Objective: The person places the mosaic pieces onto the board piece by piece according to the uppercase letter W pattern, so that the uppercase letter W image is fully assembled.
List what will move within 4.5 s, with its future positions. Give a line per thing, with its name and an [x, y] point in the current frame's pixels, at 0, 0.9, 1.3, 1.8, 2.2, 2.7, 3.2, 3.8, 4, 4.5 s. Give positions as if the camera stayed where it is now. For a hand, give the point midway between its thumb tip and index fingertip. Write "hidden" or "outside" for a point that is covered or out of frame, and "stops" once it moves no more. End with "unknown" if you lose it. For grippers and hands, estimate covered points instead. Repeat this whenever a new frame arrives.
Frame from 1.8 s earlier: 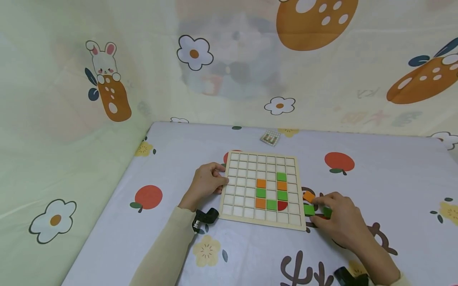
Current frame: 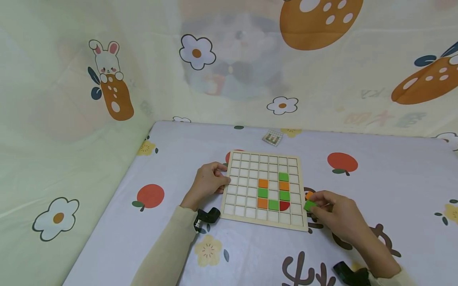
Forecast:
green square tile: [310, 207] [305, 205] [291, 199] [266, 197] [256, 199] [252, 200] stops
right hand: [315, 204] [309, 207] [297, 200] [273, 197] [265, 199] [262, 201] stops

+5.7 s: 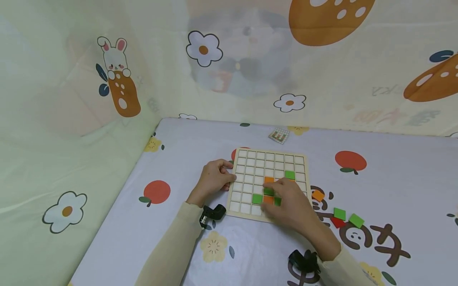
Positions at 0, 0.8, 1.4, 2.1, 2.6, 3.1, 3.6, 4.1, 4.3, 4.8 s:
green square tile: [356, 221] [356, 221] [356, 221] [357, 221] [348, 220] [340, 219] [333, 215] [297, 194] [283, 187] [266, 178]
right hand: [270, 194] [318, 200] [357, 215] [355, 217] [350, 219] [343, 217] [337, 215] [302, 195] [289, 188] [273, 178]

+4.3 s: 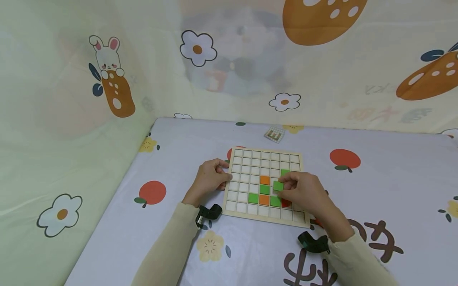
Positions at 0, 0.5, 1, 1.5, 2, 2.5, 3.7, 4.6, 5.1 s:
green square tile: [278, 186] [261, 177] [250, 170] [247, 168] stops
right hand: [284, 187] [268, 177] [259, 170] [255, 169] [255, 169] [254, 169] [256, 168] [274, 166] [303, 174]

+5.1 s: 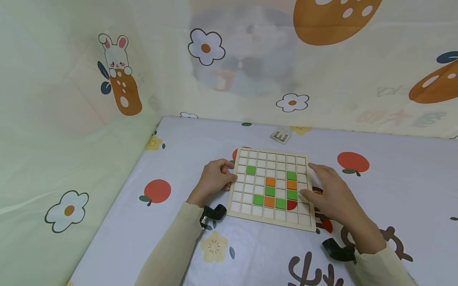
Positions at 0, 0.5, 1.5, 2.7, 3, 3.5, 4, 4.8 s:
orange square tile: [319, 197] [319, 197] [319, 196] [318, 195] [320, 195] [295, 187] [271, 182] [254, 177]
right hand: [309, 177] [323, 192] [322, 193] [321, 195] [323, 196] [299, 189] [277, 182] [261, 178]

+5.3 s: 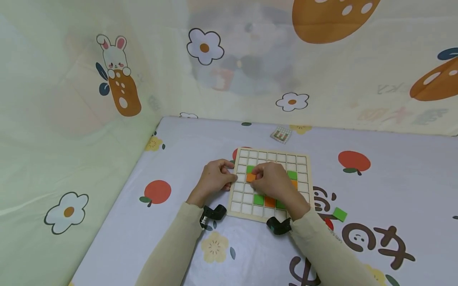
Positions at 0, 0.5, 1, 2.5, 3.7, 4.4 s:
right hand: [260, 179] [258, 179] [258, 179] [263, 174] [320, 182] [342, 201]

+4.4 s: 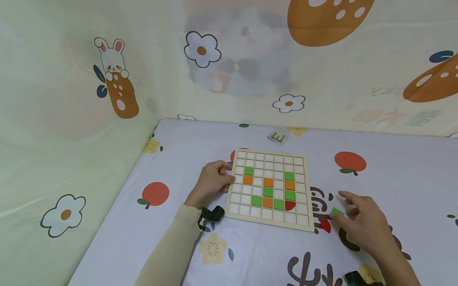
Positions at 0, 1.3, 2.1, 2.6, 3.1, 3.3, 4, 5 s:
green square tile: [337, 213] [333, 210] [318, 205] [315, 205] [296, 195] [285, 192] [259, 189] [248, 188]
right hand: [338, 202] [335, 208] [322, 203] [318, 204] [301, 196] [290, 193] [265, 189] [256, 188]

